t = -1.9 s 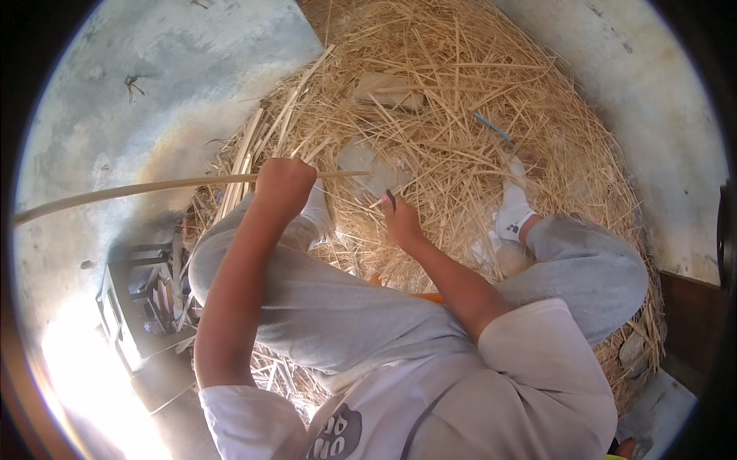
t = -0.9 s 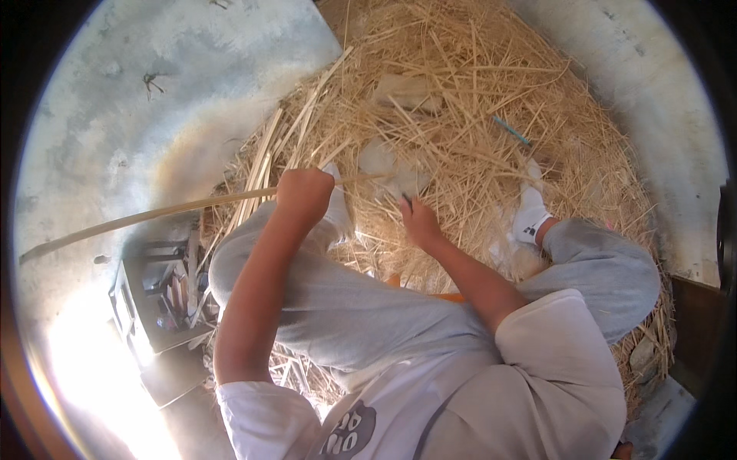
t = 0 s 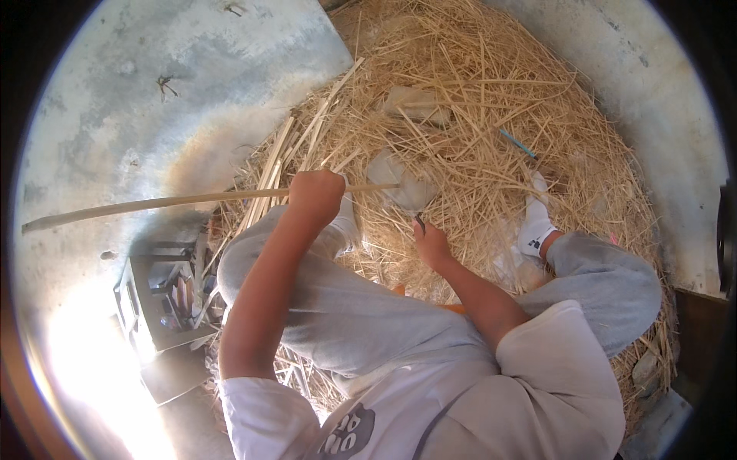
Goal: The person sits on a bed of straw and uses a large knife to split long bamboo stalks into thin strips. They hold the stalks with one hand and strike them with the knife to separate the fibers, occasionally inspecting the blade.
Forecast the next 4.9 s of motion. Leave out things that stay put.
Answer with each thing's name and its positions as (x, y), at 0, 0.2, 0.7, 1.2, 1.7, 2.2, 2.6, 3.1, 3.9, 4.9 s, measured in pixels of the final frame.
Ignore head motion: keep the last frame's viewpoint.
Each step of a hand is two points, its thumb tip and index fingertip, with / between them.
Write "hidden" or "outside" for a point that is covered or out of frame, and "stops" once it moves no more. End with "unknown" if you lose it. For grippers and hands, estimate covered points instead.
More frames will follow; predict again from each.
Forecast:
long bamboo strip: (248, 194) (249, 193) (249, 196) (250, 197) (252, 190) (251, 193) (253, 192) (292, 168) (370, 85) (428, 53)
large black knife: (416, 214) (416, 211) (413, 209) (419, 221) (420, 216) (424, 219) (448, 221) (531, 82) outside outside
left hand: (337, 192)/(327, 192) (327, 192)/(327, 193) (339, 190)/(327, 189) (339, 193)/(326, 191) (334, 191)/(331, 187) (335, 191)/(334, 187) (330, 191)/(318, 186) (328, 138)/(318, 134) (402, 69)/(384, 57) (380, 18)/(384, 25)
right hand: (416, 219)/(422, 234) (420, 214)/(425, 234) (418, 218)/(426, 224) (420, 229)/(429, 236) (424, 227)/(435, 236) (426, 230)/(432, 242) (451, 234)/(456, 239) (551, 112)/(561, 119) (462, 4)/(478, 34) outside/(518, 14)

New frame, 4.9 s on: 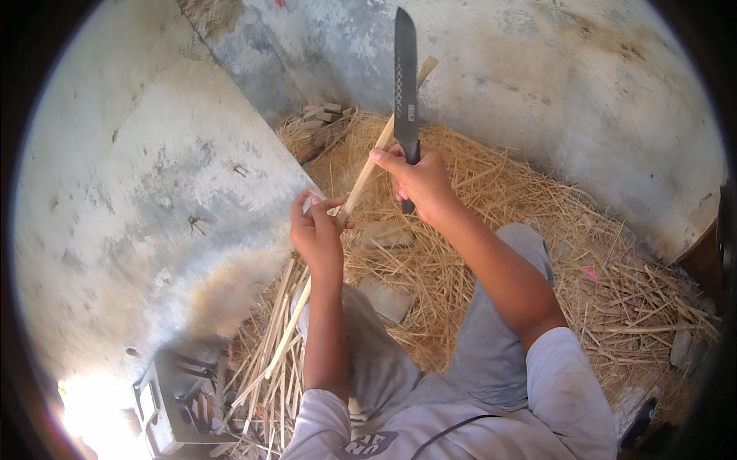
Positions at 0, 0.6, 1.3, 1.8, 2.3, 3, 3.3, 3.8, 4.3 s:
long bamboo strip: (348, 207) (346, 230) (345, 244) (357, 242) (348, 243) (349, 254) (355, 255) (352, 262) (346, 272)
large black knife: (407, 109) (368, 164) (407, 113) (416, 135) (404, 136) (370, 187) (386, 163) (376, 182) (437, 117)
left hand: (321, 194)/(327, 194) (350, 230)/(349, 247) (342, 260)/(341, 277) (360, 255)/(357, 273) (348, 254)/(347, 275) (347, 268)/(346, 287) (350, 270)/(350, 283) (348, 277)/(348, 294) (342, 292)/(345, 312)
right hand: (374, 154)/(387, 164) (400, 168)/(408, 158) (435, 137)/(442, 131) (444, 144)/(451, 139) (410, 172)/(438, 168) (403, 178)/(426, 167) (412, 178)/(434, 163) (408, 189)/(430, 174) (454, 149)/(466, 161)

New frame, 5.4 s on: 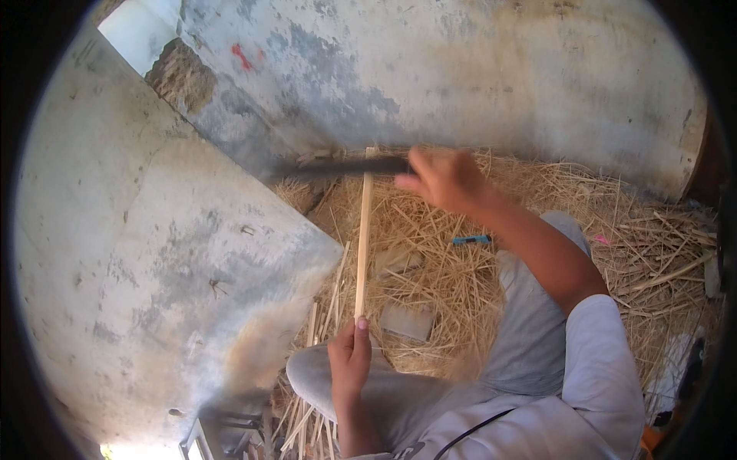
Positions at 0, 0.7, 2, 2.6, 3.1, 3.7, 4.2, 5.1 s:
long bamboo strip: (359, 301) (363, 303) (377, 307) (372, 307) (375, 305) (353, 308) (348, 310) (355, 314)
large black knife: (368, 166) (436, 102) (448, 108) (415, 123) (422, 131) (364, 186) (360, 180) (377, 190)
right hand: (400, 182)/(419, 168) (417, 142)/(428, 159) (429, 141)/(443, 148) (402, 170)/(418, 179) (410, 164)/(424, 170) (392, 203)/(413, 202) (388, 200)/(411, 192) (400, 207)/(420, 194)

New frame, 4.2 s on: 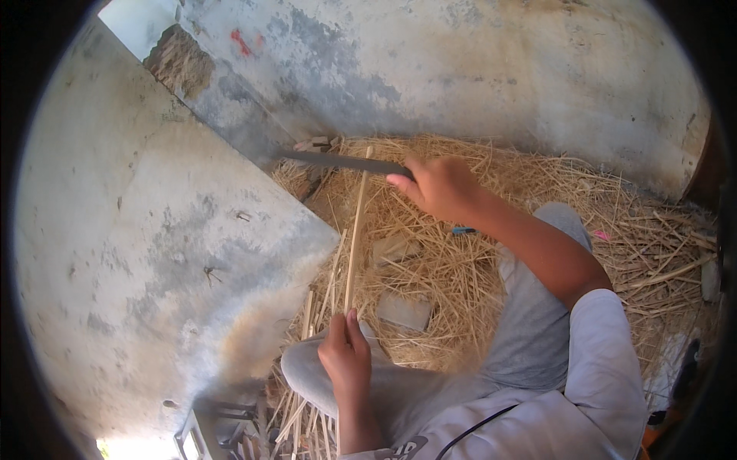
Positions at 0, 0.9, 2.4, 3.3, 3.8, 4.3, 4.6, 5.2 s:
long bamboo strip: (348, 299) (355, 303) (352, 305) (348, 249) (308, 272) (294, 269) (280, 299) (289, 303)
large black knife: (363, 164) (379, 175) (413, 169) (392, 168) (416, 181) (412, 188) (406, 232) (413, 231)
left hand: (351, 315)/(352, 331) (359, 314)/(358, 329) (358, 318)/(358, 333) (351, 278)/(343, 295) (270, 274)/(275, 286) (254, 277)/(271, 265) (222, 325)/(243, 297) (237, 342)/(257, 311)
right hand: (391, 185)/(415, 178) (403, 193)/(424, 181) (409, 166)/(406, 195) (399, 144)/(387, 167) (404, 173)/(411, 178) (399, 171)/(405, 173) (396, 210)/(399, 216) (404, 211)/(407, 216)

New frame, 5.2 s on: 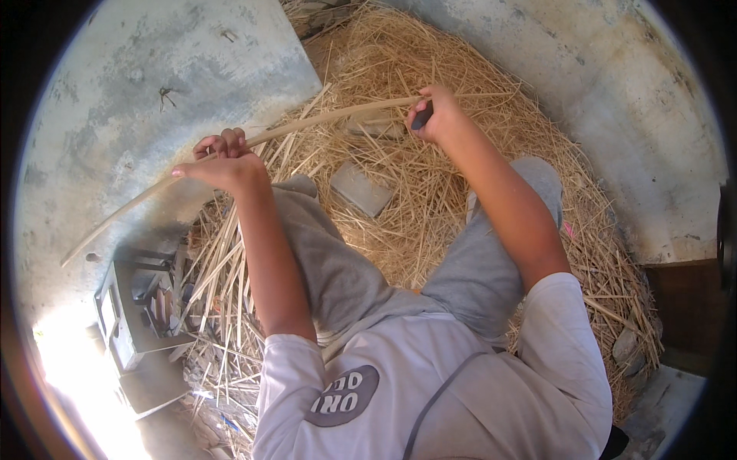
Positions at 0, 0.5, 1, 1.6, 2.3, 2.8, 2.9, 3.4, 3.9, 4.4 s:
long bamboo strip: (253, 141) (234, 153) (209, 150) (271, 147) (269, 162) (264, 140) (275, 126) (229, 124) (269, 123) (255, 121)
large black knife: (423, 115) (429, 108) (428, 110) (428, 112) (422, 111) (416, 119) (414, 115) (393, 85) (382, 203) (387, 230)
left hand: (174, 182)/(211, 144) (161, 192)/(199, 154) (192, 139)/(235, 131) (241, 110)/(253, 131) (228, 119)/(246, 140) (184, 86)/(243, 100) (198, 72)/(252, 87) (105, 92)/(172, 85) (192, 82)/(228, 98) (175, 81)/(206, 102)
right hand: (424, 91)/(425, 98) (431, 88)/(434, 93) (428, 88)/(431, 93) (426, 87)/(428, 93) (417, 88)/(421, 94) (405, 100)/(408, 108) (403, 102)/(404, 113) (398, 90)/(393, 121) (378, 210)/(382, 226) (384, 234)/(388, 248)

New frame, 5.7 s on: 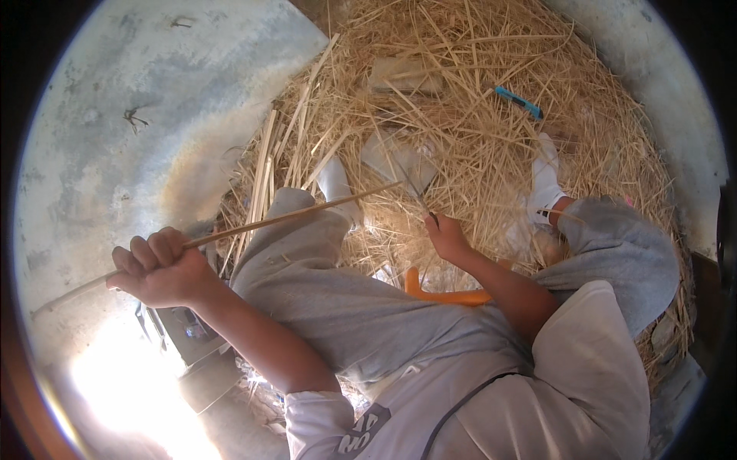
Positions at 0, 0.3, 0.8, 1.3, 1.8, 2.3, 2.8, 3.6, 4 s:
long bamboo strip: (207, 239) (209, 246) (210, 244) (209, 230) (187, 132) (524, 94) (583, 130) (617, 228) (609, 259)
large black knife: (420, 199) (420, 204) (409, 194) (429, 201) (454, 167) hidden hidden hidden hidden
left hand: (105, 283)/(144, 276) (112, 292)/(145, 280) (111, 289)/(146, 280) (105, 270)/(140, 264) (135, 152)/(204, 120) (514, 122)/(537, 107) (582, 156)/(585, 146) (609, 255)/(590, 241) (603, 267)/(567, 279)
right hand: (427, 216)/(434, 230) (424, 218)/(432, 231) (421, 219)/(429, 228) (436, 223)/(444, 236) (451, 170)/(456, 190) (682, 330)/(696, 277) unknown

